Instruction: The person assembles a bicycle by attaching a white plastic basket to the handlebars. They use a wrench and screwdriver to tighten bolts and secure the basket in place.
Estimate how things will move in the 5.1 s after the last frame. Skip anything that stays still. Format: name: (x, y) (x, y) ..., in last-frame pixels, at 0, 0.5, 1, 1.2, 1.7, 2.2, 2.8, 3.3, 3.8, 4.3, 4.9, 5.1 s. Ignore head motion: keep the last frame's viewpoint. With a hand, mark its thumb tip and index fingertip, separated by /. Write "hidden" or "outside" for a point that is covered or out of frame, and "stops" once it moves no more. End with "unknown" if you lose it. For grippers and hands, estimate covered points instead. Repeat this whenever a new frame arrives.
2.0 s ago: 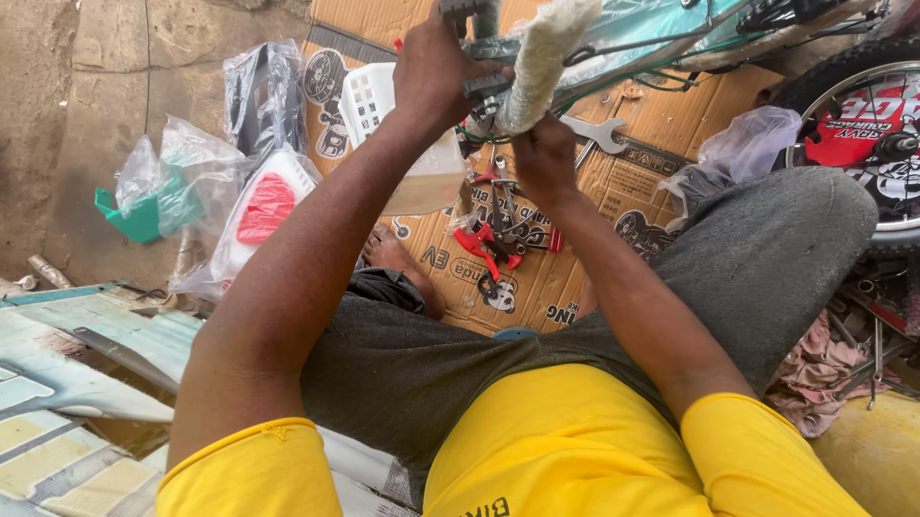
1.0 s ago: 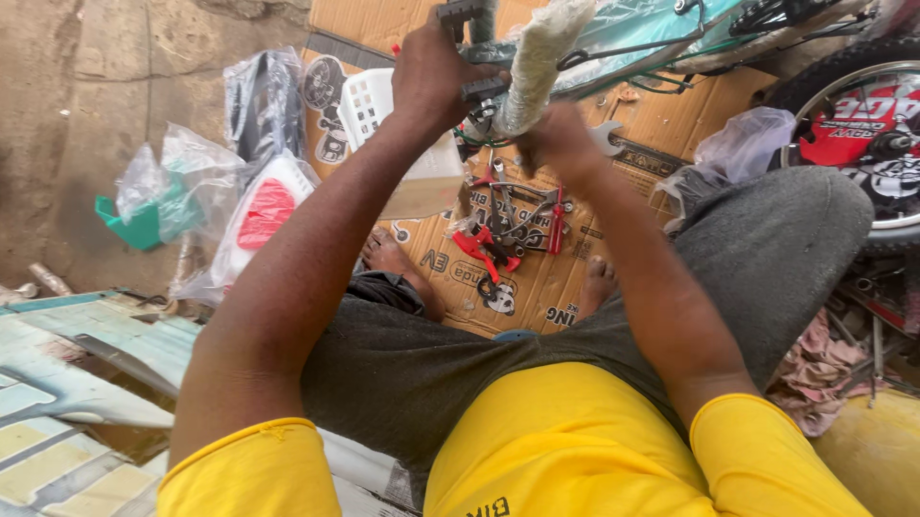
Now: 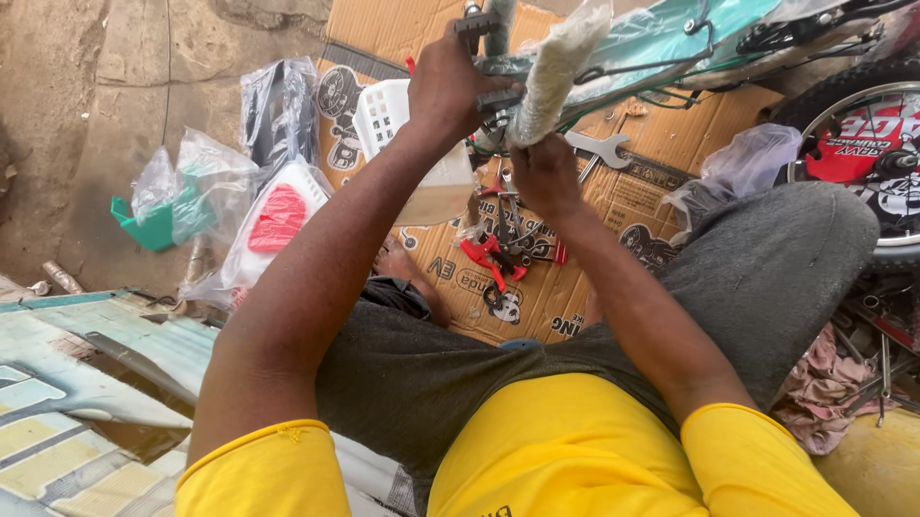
white plastic basket: (385, 121) (385, 120) (387, 122) (385, 122) (385, 121) (386, 121) (387, 120) (386, 122) (386, 121) (395, 130) (407, 144) (401, 140)

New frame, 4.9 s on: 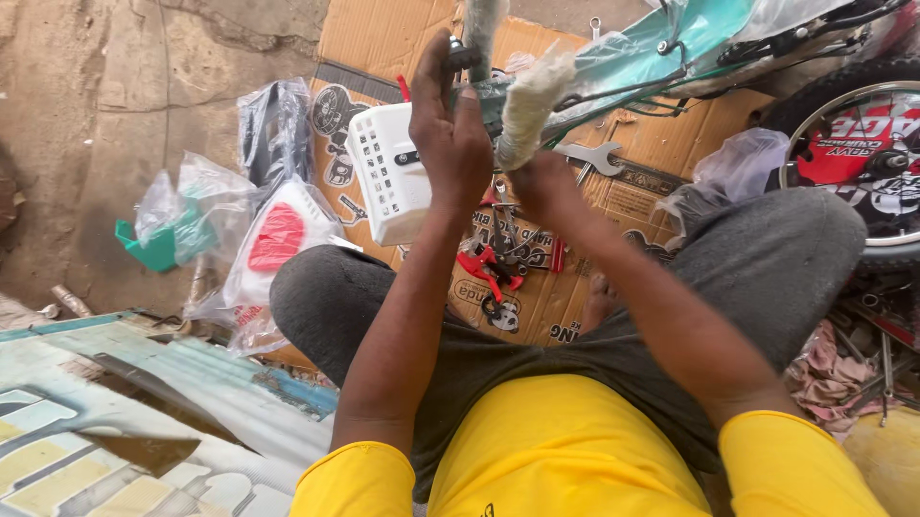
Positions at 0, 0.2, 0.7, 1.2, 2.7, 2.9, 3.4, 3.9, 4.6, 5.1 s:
white plastic basket: (394, 169) (388, 167) (387, 169) (386, 170) (388, 173) (385, 172) (390, 171) (387, 171) (373, 171) (410, 199)
left hand: (466, 93)/(440, 39) (466, 86)/(436, 34) (479, 91)/(436, 37) (484, 91)/(436, 39) (486, 91)/(433, 41) (486, 90)/(432, 41) (485, 95)/(431, 41) (479, 92)/(427, 40) (480, 87)/(438, 32) (497, 153)/(448, 33)

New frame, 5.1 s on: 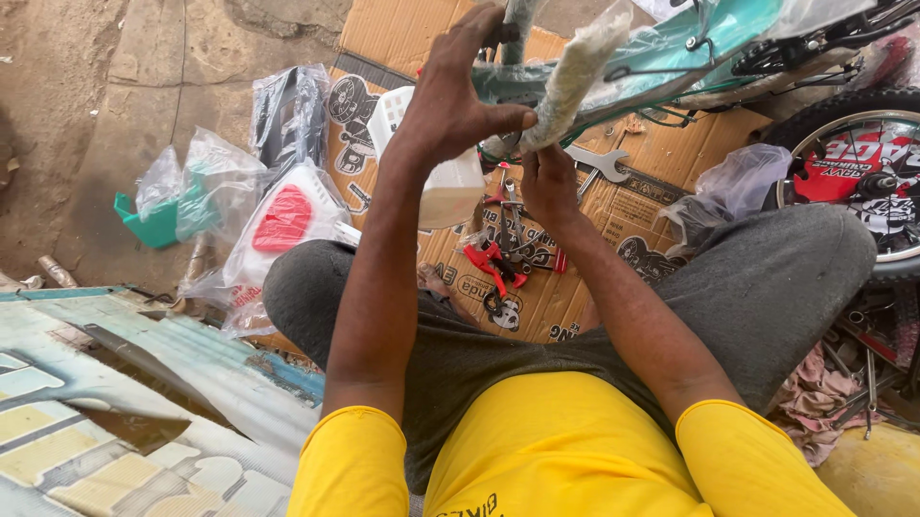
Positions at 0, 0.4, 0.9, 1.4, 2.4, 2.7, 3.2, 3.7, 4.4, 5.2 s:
white plastic basket: (438, 169) (443, 175) (445, 177) (411, 148) stops
left hand: (529, 129)/(492, 10) (533, 120)/(501, 18) (534, 105)/(493, 9) (544, 24)/(519, 5) (536, 47)/(510, 15) (536, 48)/(511, 17) (536, 47)/(510, 21) (535, 46)/(511, 29) stops
right hand: (529, 146)/(527, 138) (528, 148)/(524, 134) (539, 143)/(536, 133) (549, 139)/(550, 146) (548, 141)/(549, 144) (519, 148)/(521, 138) (551, 153)/(547, 146) (549, 160)/(547, 158) (545, 138)/(547, 153) (547, 154)/(540, 159)

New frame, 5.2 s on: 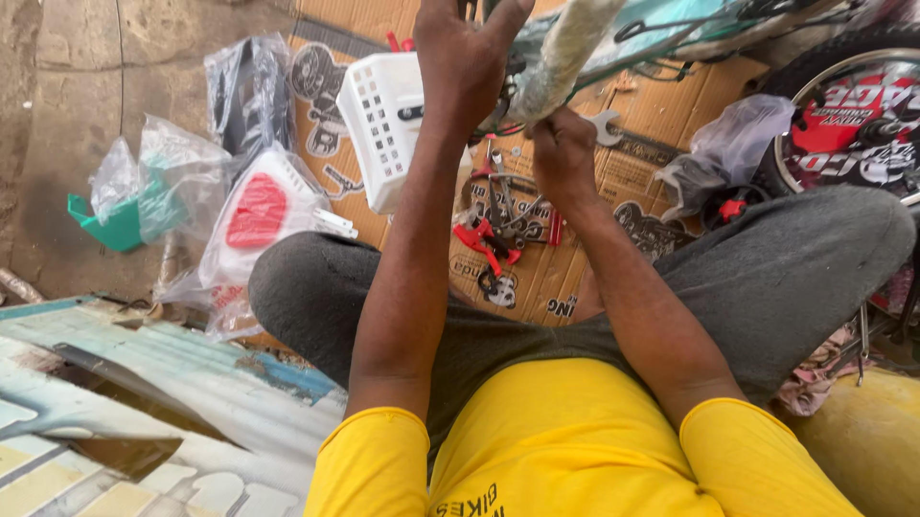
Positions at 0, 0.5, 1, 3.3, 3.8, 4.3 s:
white plastic basket: (385, 126) (386, 120) (395, 134) (413, 275) stops
red screwdriver: (555, 228) (555, 228) (555, 228) hidden hidden (342, 190)
left hand: outside outside (478, 5)/outside unknown
right hand: (540, 120)/(532, 125) (521, 115)/(518, 110) (562, 162)/(564, 170) unknown

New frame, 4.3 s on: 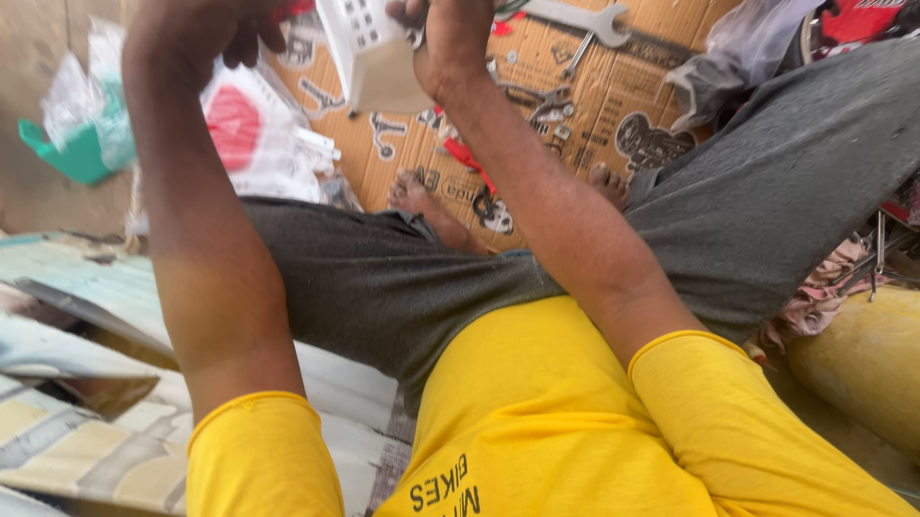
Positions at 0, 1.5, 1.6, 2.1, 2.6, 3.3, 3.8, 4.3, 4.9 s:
white plastic basket: (377, 55) (377, 55) (377, 55) (377, 55) (377, 55) (377, 55) outside outside outside
red screwdriver: (295, 7) outside outside outside outside outside outside outside outside
left hand: (270, 3)/(271, 25) outside outside outside/(303, 6) outside outside/(299, 12) outside/(294, 0) outside outside

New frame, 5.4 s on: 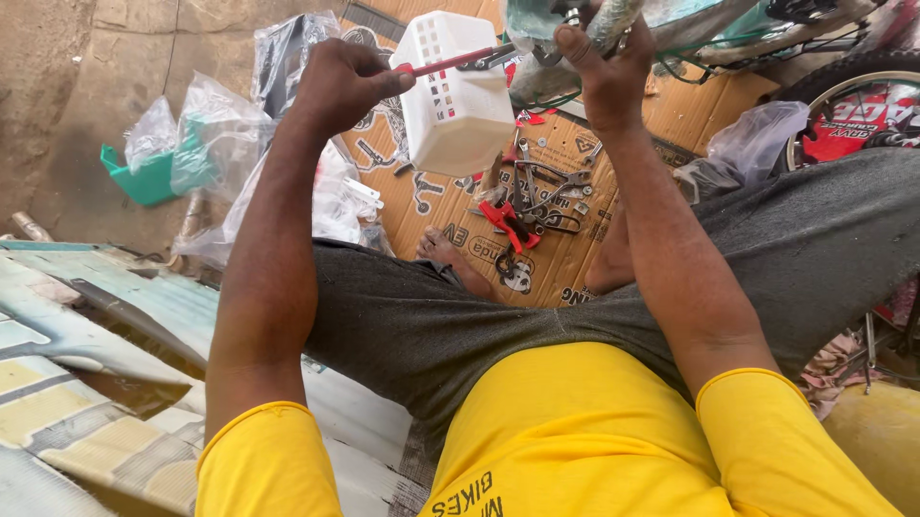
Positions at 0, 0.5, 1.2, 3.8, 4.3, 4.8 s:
teal bicycle frame with wrapped fork: (632, 29) (635, 27) (637, 24) hidden hidden outside
white plastic basket: (453, 93) (463, 80) (478, 60) hidden hidden outside
red screwdriver: (438, 65) (459, 126) (570, 160) stops
metal pliers: (563, 178) (563, 178) hidden (568, 29) (569, 39) (590, 61)
left hand: (407, 81)/(387, 82) (431, 123)/(410, 129) (583, 105)/(546, 73) unknown

